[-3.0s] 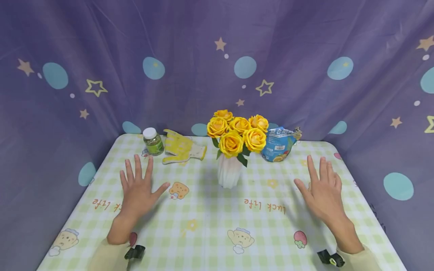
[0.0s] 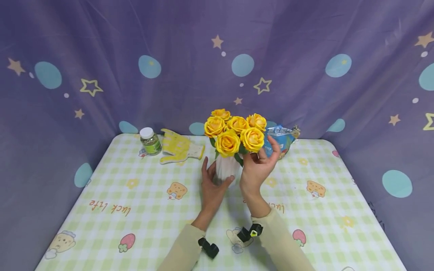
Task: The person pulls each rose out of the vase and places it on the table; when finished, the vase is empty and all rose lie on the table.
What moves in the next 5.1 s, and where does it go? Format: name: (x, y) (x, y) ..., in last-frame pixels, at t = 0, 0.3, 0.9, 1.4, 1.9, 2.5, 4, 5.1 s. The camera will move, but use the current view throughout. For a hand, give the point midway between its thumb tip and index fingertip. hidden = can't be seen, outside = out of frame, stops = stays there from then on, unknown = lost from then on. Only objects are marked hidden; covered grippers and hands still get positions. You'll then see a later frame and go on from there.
yellow rose: (252, 139) (255, 138) (264, 132) (275, 127) (293, 121) (313, 116) (348, 104) (275, 139)
right hand: (251, 140) (253, 139) (259, 135) (269, 132) (284, 126) (300, 119) (330, 116) (274, 147)

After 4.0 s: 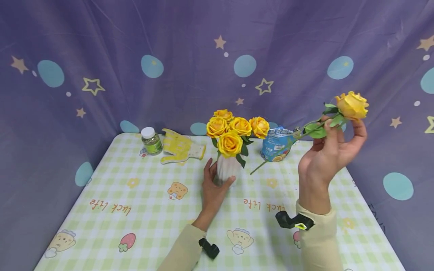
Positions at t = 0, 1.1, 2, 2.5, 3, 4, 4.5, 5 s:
yellow rose: (351, 106) (276, 140) (251, 160) (247, 165) stops
right hand: (333, 117) (275, 148) (251, 166) (246, 170) (248, 171) (258, 159) (264, 151) (273, 146)

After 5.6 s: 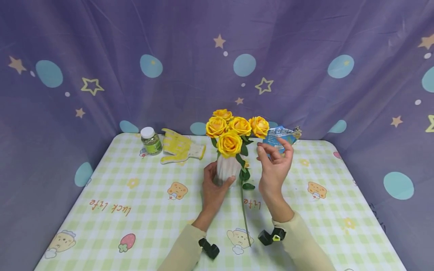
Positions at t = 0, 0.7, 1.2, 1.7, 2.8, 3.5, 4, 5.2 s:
yellow rose: (258, 127) (258, 127) (260, 127) (267, 123) (288, 115) (308, 108) (327, 104) (356, 106)
right hand: (264, 142) (254, 136) (253, 134) (260, 130) (275, 121) (292, 115) (307, 112) (336, 115)

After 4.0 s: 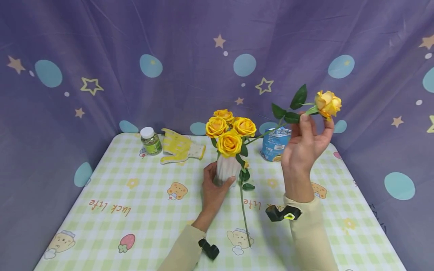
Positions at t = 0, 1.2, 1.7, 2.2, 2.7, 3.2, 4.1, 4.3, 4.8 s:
yellow rose: (328, 104) (357, 106) (325, 114) (295, 127) (275, 142) (266, 152) (254, 164) stops
right hand: (308, 112) (336, 115) (314, 125) (294, 138) (276, 152) (267, 162) (257, 170) (258, 170) (262, 168)

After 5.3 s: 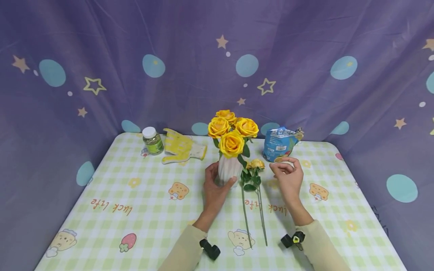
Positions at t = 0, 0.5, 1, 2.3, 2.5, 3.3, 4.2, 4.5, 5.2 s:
right hand: (272, 161) (274, 158) (269, 163) (242, 171) (237, 167) (236, 155) (232, 150) (233, 150) (240, 147)

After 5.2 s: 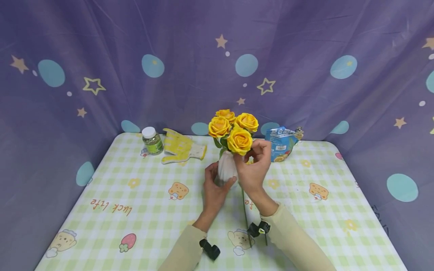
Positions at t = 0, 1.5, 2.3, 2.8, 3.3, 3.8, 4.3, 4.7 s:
yellow rose: (239, 141) (255, 131) (266, 123) (269, 121) (283, 116) (303, 112) (329, 111) (354, 114)
right hand: (239, 147) (243, 132) (252, 125) (257, 124) (267, 121) (285, 116) (307, 113) (326, 120)

